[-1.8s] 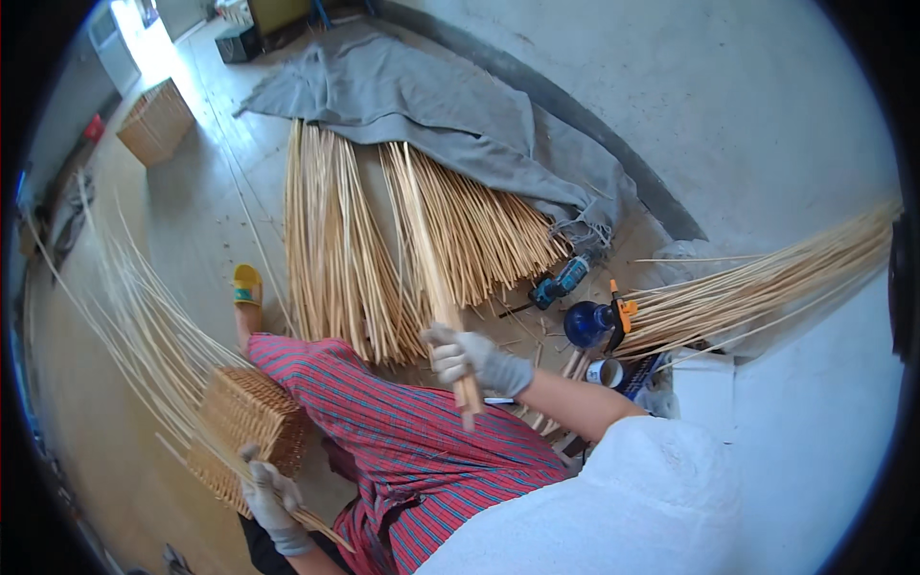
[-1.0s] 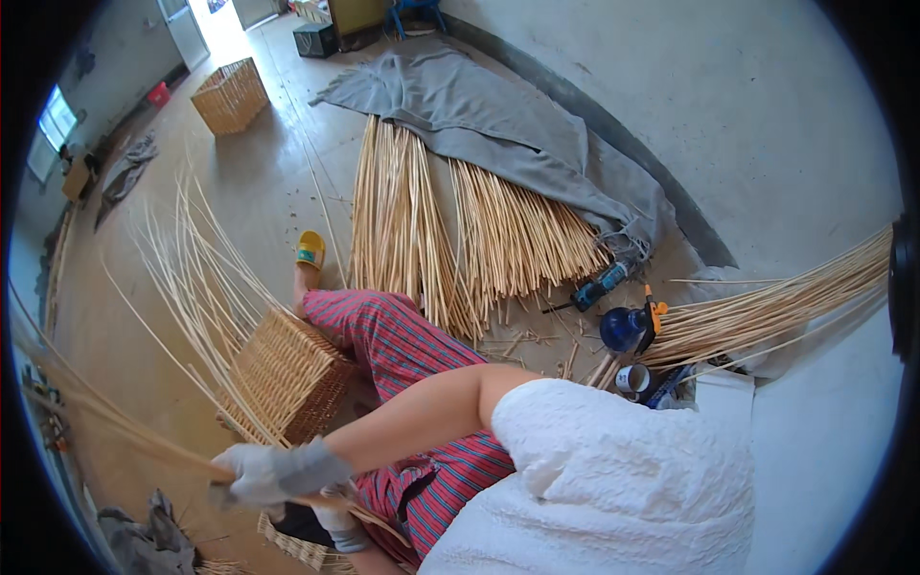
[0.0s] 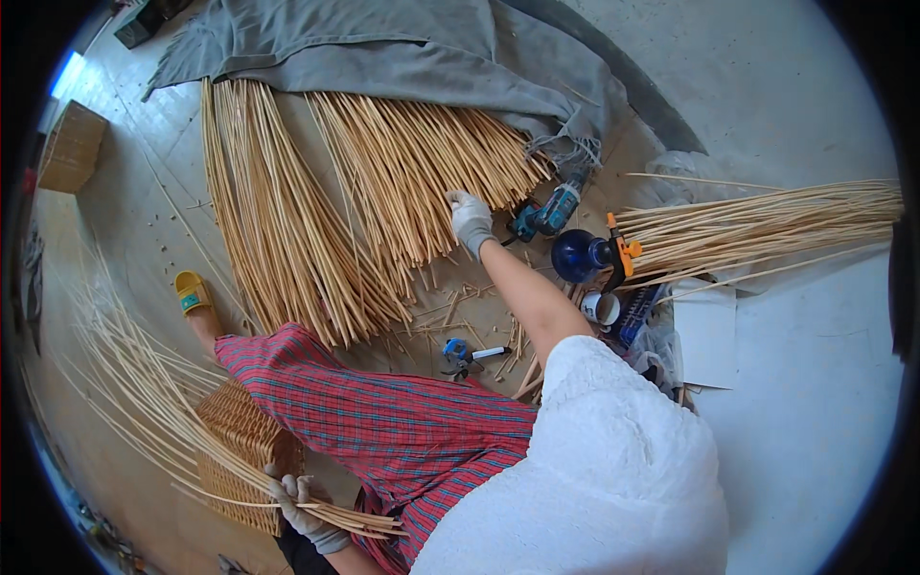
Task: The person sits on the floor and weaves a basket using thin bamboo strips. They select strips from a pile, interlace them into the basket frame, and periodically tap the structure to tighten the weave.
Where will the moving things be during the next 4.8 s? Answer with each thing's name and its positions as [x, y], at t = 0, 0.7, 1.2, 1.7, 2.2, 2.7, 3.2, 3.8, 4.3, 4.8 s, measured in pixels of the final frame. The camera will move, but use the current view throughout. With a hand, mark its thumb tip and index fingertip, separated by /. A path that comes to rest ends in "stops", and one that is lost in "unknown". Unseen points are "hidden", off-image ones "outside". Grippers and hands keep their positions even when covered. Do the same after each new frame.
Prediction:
large bundle of bamboo strips: [194, 428] [190, 428] [191, 427] [191, 421] [194, 426] [193, 422] [194, 426] [198, 434] [200, 439] [196, 471]
small bunch of bamboo strips: hidden hidden hidden hidden hidden hidden [405, 171] [410, 159] [405, 167] [368, 291]
left hand: [274, 486]/[273, 466] [278, 475]/[279, 462] [277, 475]/[280, 462] [279, 473]/[281, 460] [281, 472]/[283, 459] [282, 471]/[283, 458] [284, 472]/[286, 459] [286, 474]/[288, 461] [295, 487]/[295, 467] [303, 508]/[297, 486]
right hand: [452, 202]/[446, 195] [435, 202]/[443, 195] [434, 201]/[438, 198] [416, 215]/[427, 207] [430, 211]/[443, 196] [440, 206]/[453, 198] [428, 220]/[441, 215] [434, 202]/[435, 204] [457, 238]/[448, 248] [405, 370]/[370, 377]

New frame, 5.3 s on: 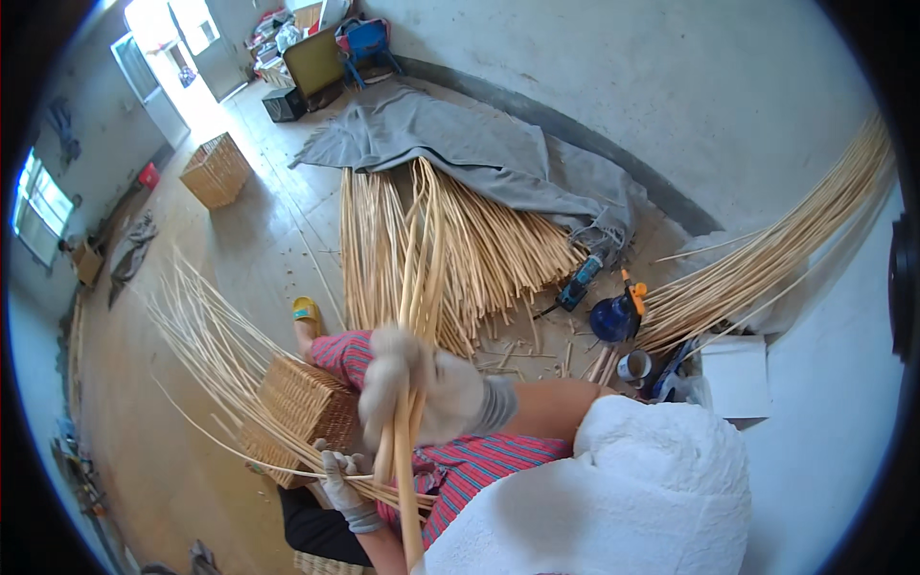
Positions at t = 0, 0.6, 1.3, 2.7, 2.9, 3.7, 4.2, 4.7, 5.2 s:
large bundle of bamboo strips: [247, 395] [236, 400] [232, 432] [271, 404] [289, 423] [263, 390] [366, 339] [478, 455] [474, 481]
small bunch of bamboo strips: [417, 302] [119, 465] [211, 448] hidden hidden hidden hidden hidden hidden
left hand: [322, 455]/[323, 441] [323, 468]/[331, 463] [294, 484]/[305, 461] [350, 433]/[338, 425] [349, 439]/[341, 429] [312, 447]/[284, 428] [352, 514]/[336, 491] [399, 549]/[392, 541] outside/[391, 559]
right hand: [404, 366]/[382, 360] outside [303, 492]/[314, 496] [512, 293]/[513, 295] [482, 282]/[474, 285] [329, 456]/[322, 453] [316, 537]/[296, 544] [410, 476]/[403, 483] outside

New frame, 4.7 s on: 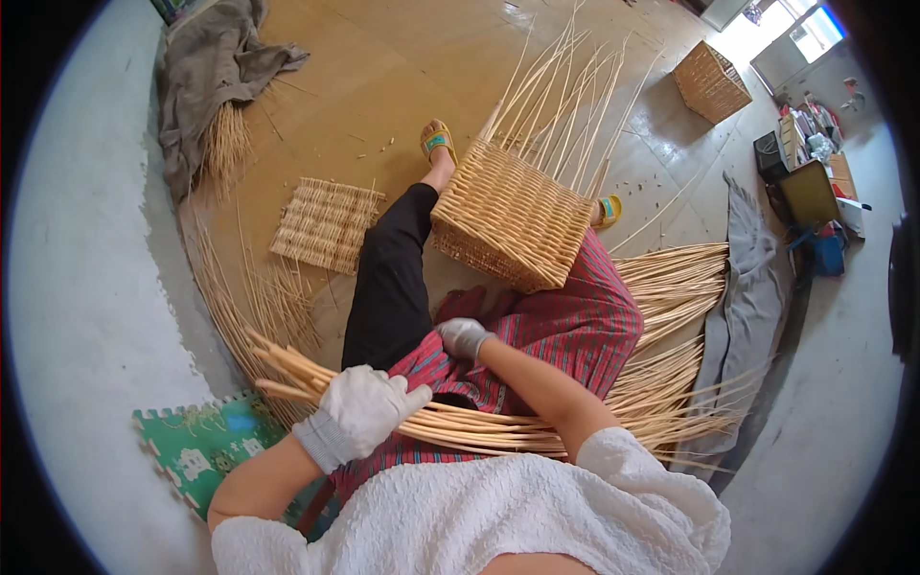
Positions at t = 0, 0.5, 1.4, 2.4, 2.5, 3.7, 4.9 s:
partly woven basket with upright stakes: [512, 216] [512, 216] [475, 274] [495, 269] [500, 269] [511, 267] [500, 264]
large bundle of bamboo strips: [482, 428] [454, 417] [494, 405] stops
single thin bamboo strip: hidden hidden hidden hidden hidden [617, 252] [679, 255]
left hand: [403, 408]/[412, 397] [345, 395]/[365, 367] [424, 227]/[417, 223] [489, 246]/[484, 215] [497, 249]/[494, 215] [469, 270]/[480, 265] [558, 261]/[551, 262]
right hand: [444, 343]/[432, 333] [323, 294]/[303, 289] [522, 267]/[538, 249] [509, 384]/[505, 359] [511, 395]/[509, 378] [606, 315]/[614, 296] [630, 265]/[633, 268]

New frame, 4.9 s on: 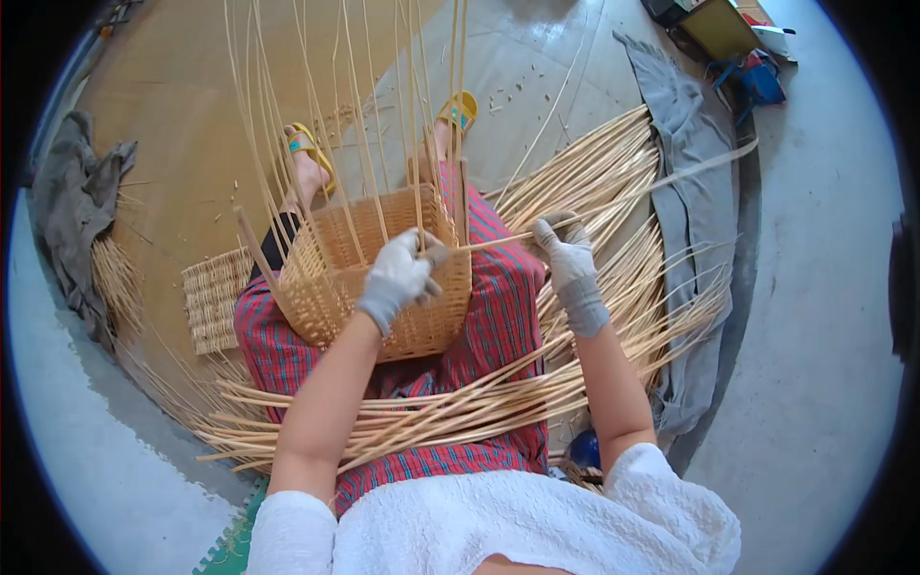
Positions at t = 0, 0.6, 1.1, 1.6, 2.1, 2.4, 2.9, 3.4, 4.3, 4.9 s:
partly woven basket with upright stakes: [377, 280] [376, 275] [374, 283] [384, 284] [377, 288] [377, 287] [376, 301] [376, 301] [377, 297] [379, 286]
single thin bamboo strip: [582, 216] [572, 208] [648, 227] [283, 307] [538, 82] [486, 127] stops
single thin bamboo strip: hidden hidden hidden hidden hidden hidden [538, 367] [649, 309] [629, 249] [423, 178]
single thin bamboo strip: hidden hidden hidden hidden hidden [443, 401] [457, 333] [470, 304] [451, 355] [451, 355]
left hand: [441, 243]/[436, 244] [453, 247]/[431, 202] [466, 260]/[447, 200] [345, 241]/[354, 233] [513, 143]/[491, 98] [435, 422]/[432, 384] [394, 349]/[408, 330] [355, 339]/[370, 329] [410, 266]/[394, 252] [412, 261]/[410, 265]
right hand: [533, 212]/[538, 211] [535, 205]/[525, 207] [570, 244]/[532, 264] [433, 241]/[447, 222] [445, 203]/[461, 196] [454, 221]/[463, 212] [450, 361]/[436, 353] [457, 369]/[455, 360] [578, 260]/[577, 255] [399, 165]/[402, 125]

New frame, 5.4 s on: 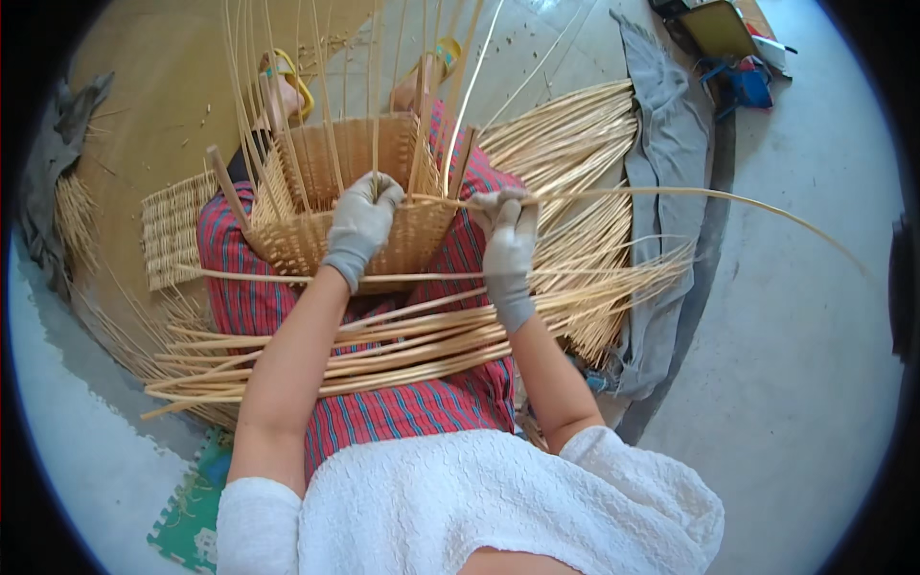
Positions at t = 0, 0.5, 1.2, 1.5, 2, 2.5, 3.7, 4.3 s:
single thin bamboo strip: [632, 190] [604, 182] [596, 187] [588, 191] [693, 212] [630, 160] [592, 111] [245, 167]
single thin bamboo strip: [417, 276] [417, 276] [591, 218] [575, 208] [373, 21] [617, 202] [632, 217] [632, 217]
left hand: [398, 189]/[395, 194] [408, 184]/[387, 188] [304, 223]/[288, 188] [311, 215]/[295, 182] [359, 189]/[354, 203] [378, 164]/[350, 151] [413, 216]/[444, 166] [355, 148]/[356, 148]
right hand: [509, 197]/[504, 189] [472, 213]/[468, 214] [504, 190]/[510, 184] [476, 201]/[478, 197] [374, 105]/[376, 48] [478, 200]/[481, 192] [551, 160]/[554, 135] [428, 192]/[452, 168]

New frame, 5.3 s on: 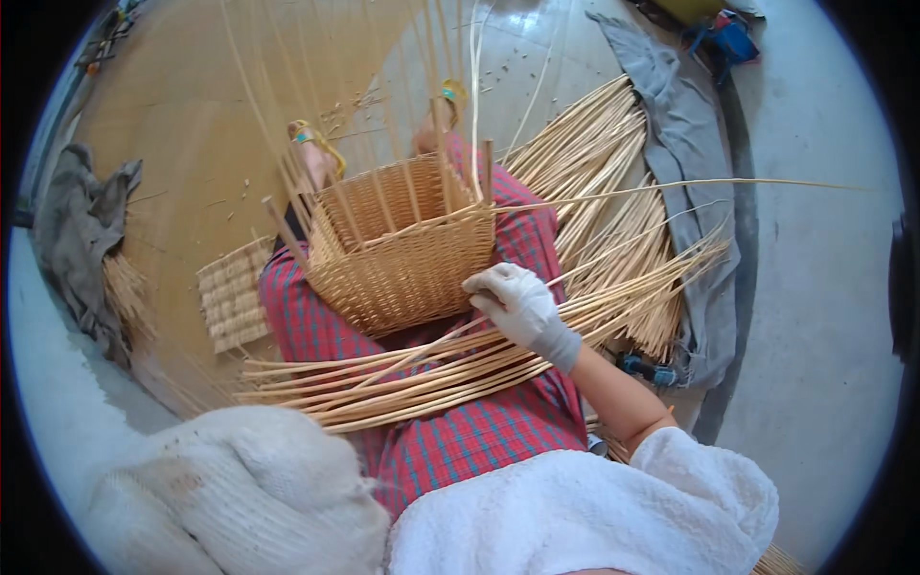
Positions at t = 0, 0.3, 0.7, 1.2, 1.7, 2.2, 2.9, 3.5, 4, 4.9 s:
single thin bamboo strip: [632, 188] [632, 188] [632, 188] [632, 188] [632, 188] [587, 178] [613, 200] [588, 152] [435, 95] hidden
single thin bamboo strip: [482, 319] [482, 319] [482, 319] [482, 319] [503, 261] [564, 196] [498, 157] [593, 206] [639, 203] [607, 197]
right hand: [479, 302]/[474, 285] [470, 322]/[468, 302] [498, 253]/[493, 231] [492, 286]/[492, 272] [513, 267]/[510, 254] [508, 197]/[509, 187] [443, 183]/[442, 165] [489, 216]/[491, 206] [430, 145]/[430, 94] [430, 350]/[420, 342]

